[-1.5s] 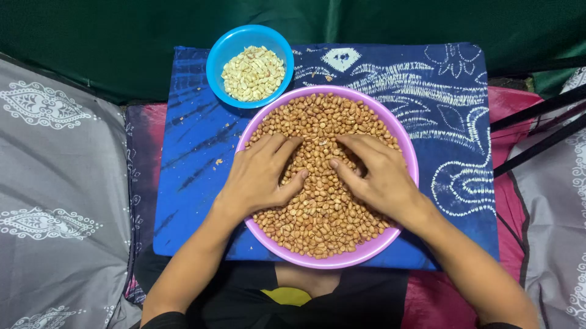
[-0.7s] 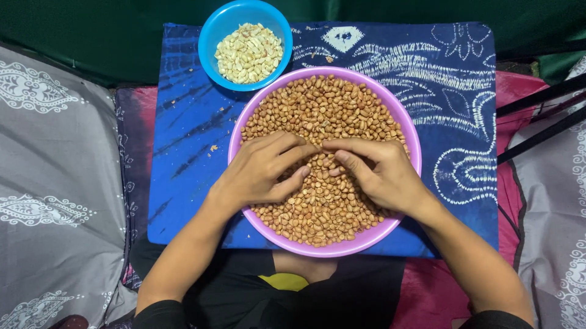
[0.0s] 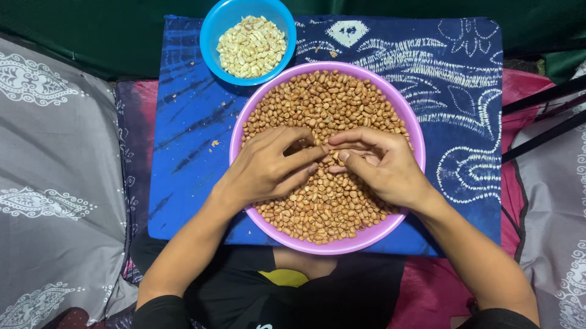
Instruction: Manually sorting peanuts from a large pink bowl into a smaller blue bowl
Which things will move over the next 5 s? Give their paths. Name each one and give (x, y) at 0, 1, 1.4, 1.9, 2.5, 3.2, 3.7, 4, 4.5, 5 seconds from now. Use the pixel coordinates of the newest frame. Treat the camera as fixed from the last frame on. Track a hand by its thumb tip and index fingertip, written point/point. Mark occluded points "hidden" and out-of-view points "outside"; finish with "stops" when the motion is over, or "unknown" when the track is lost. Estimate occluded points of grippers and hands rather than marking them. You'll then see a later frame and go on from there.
left hand: (312, 165)/(324, 151) (325, 174)/(327, 163) (326, 177)/(333, 166) (322, 177)/(323, 166) (318, 171)/(320, 164) (323, 174)/(327, 168) (323, 178)/(329, 172) (323, 180)/(330, 172) (323, 180)/(327, 177) (328, 182)/(335, 175)
right hand: (344, 156)/(331, 141) (336, 157)/(331, 145) (338, 158)/(330, 147) (345, 154)/(331, 147) (335, 172)/(331, 166) (338, 170)/(333, 169) (338, 173)/(332, 172) (341, 173)/(334, 170) (337, 174)/(330, 172) (338, 180)/(334, 177)

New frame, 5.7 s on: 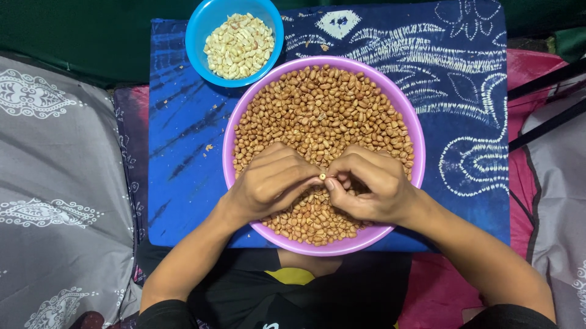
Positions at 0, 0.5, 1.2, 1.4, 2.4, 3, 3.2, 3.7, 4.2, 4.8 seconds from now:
left hand: (319, 180)/(325, 173) (317, 183)/(320, 182) (318, 183)/(318, 184) (321, 183)/(317, 186) (317, 173)/(324, 168) (318, 176)/(322, 168) (314, 171)/(320, 167) (317, 173)/(323, 173) stops
right hand: (327, 179)/(327, 176) (327, 178)/(327, 176) (329, 177)/(326, 175) (328, 177)/(327, 176) (330, 171)/(325, 161) (330, 175)/(326, 169) (329, 172)/(325, 167) stops

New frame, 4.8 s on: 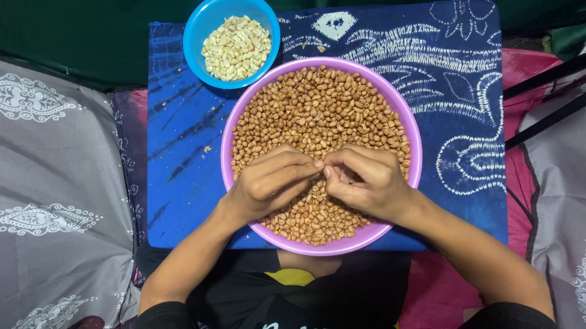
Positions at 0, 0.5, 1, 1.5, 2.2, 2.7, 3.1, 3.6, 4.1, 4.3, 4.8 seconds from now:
left hand: (314, 175)/(319, 173) (311, 174)/(319, 170) (305, 167)/(309, 156) (304, 167)/(312, 165) (308, 173)/(315, 171) (308, 174)/(315, 175) (311, 178)/(316, 178) (308, 174)/(316, 169) (305, 169)/(306, 156) (306, 171)/(306, 157) (307, 173)/(307, 170)
right hand: (327, 166)/(324, 166) (326, 166)/(322, 168) (326, 165)/(321, 159) (326, 167)/(321, 166) (328, 167)/(321, 164) (325, 170)/(319, 165) (326, 167)/(320, 162) (331, 172)/(324, 171) (342, 168)/(322, 163) (331, 169)/(319, 164) (333, 177)/(331, 178)

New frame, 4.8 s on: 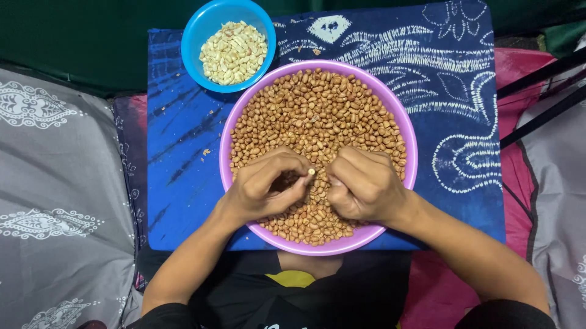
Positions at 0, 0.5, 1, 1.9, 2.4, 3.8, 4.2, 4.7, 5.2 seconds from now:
left hand: (306, 175)/(306, 172) (305, 172)/(312, 168) (305, 170)/(311, 162) (312, 174)/(318, 172) (312, 178)/(320, 175) (308, 173)/(307, 165) (309, 175)/(311, 170) (315, 179)/(318, 177) (308, 175)/(314, 166)
right hand: (332, 179)/(330, 180) (335, 165)/(324, 162) (324, 170)/(315, 166) (324, 169)/(320, 169) (326, 170)/(322, 168) (327, 169)/(322, 167) (325, 171)/(321, 168) (327, 172)/(324, 171) (332, 156)/(345, 170)

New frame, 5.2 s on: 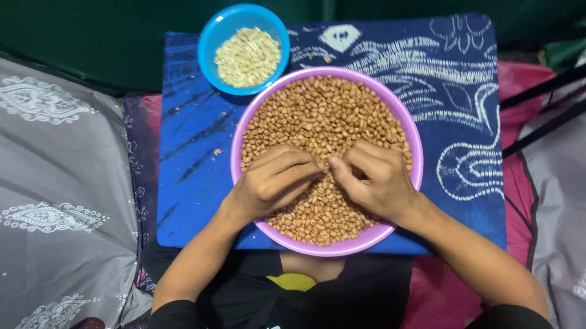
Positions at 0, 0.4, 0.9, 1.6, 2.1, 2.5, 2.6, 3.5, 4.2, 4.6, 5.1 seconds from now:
peanut: (324, 170) (301, 138) hidden hidden hidden hidden hidden hidden hidden hidden hidden
left hand: (315, 177)/(321, 169) (296, 138)/(300, 133) (270, 80)/(271, 56) (302, 152)/(317, 142) (304, 178)/(295, 167) (297, 177)/(294, 168) (297, 176)/(294, 168) (310, 162)/(310, 154) (311, 157)/(318, 145) (316, 161)/(324, 154) (315, 162)/(324, 154)
right hand: (337, 161)/(350, 174) (320, 144)/(305, 129) (296, 82)/(282, 57) (348, 143)/(335, 130) (341, 165)/(336, 165) (330, 189)/(331, 167) (332, 182)/(329, 167) (334, 157)/(329, 146) (340, 153)/(330, 146) (341, 166)/(336, 161) (338, 158)/(334, 152)

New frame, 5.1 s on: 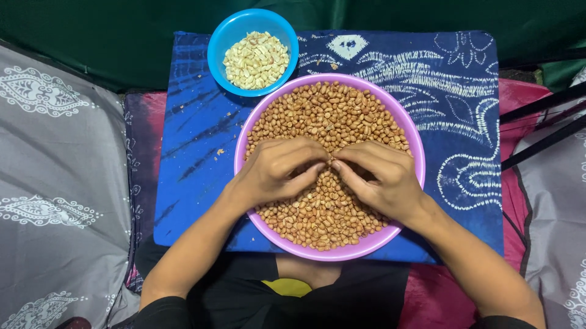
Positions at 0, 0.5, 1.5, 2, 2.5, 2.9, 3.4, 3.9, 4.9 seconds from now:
left hand: (320, 165)/(329, 158) (309, 169)/(323, 149) (313, 153)/(318, 143) (321, 177)/(326, 151) (315, 180)/(311, 169) (315, 175)/(310, 168) (318, 178)/(317, 169) (326, 182)/(332, 171) (324, 178)/(332, 176)
right hand: (342, 163)/(339, 157) (348, 160)/(340, 153) (358, 154)/(347, 146) (350, 184)/(345, 174) (353, 184)/(349, 179) (340, 179)/(342, 174) (338, 179)/(338, 170) (344, 174)/(338, 171) (352, 173)/(340, 176)

